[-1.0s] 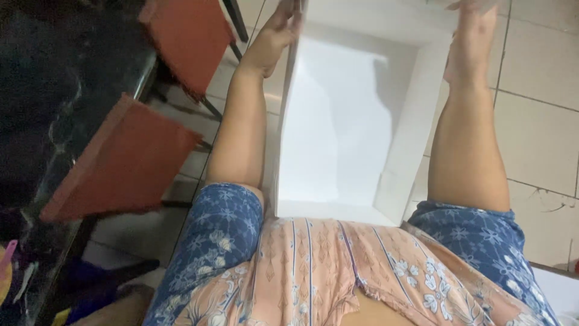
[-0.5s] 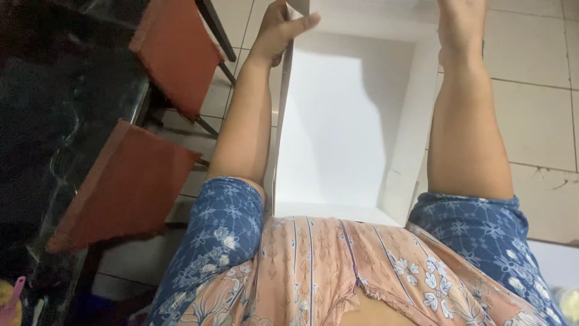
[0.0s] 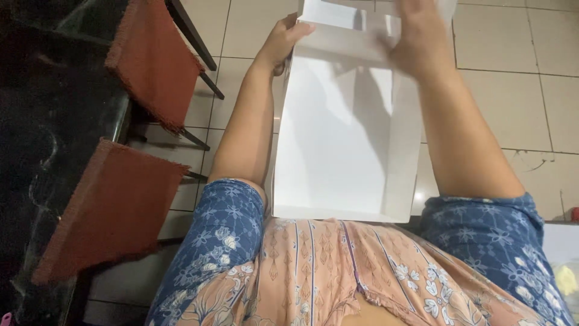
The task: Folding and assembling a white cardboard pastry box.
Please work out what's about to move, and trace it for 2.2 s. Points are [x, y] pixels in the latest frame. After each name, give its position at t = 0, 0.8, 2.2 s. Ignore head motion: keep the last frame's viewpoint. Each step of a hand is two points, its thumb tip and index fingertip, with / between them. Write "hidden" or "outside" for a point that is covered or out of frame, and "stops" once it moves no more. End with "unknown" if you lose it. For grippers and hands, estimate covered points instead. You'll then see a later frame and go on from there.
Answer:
white cardboard pastry box: [348, 122] [345, 122] [366, 104]
left hand: [313, 26]/[318, 18] [308, 55]/[300, 23] [280, 170]/[269, 123]
right hand: [362, 52]/outside [379, 46]/[379, 25] [407, 187]/[382, 178]

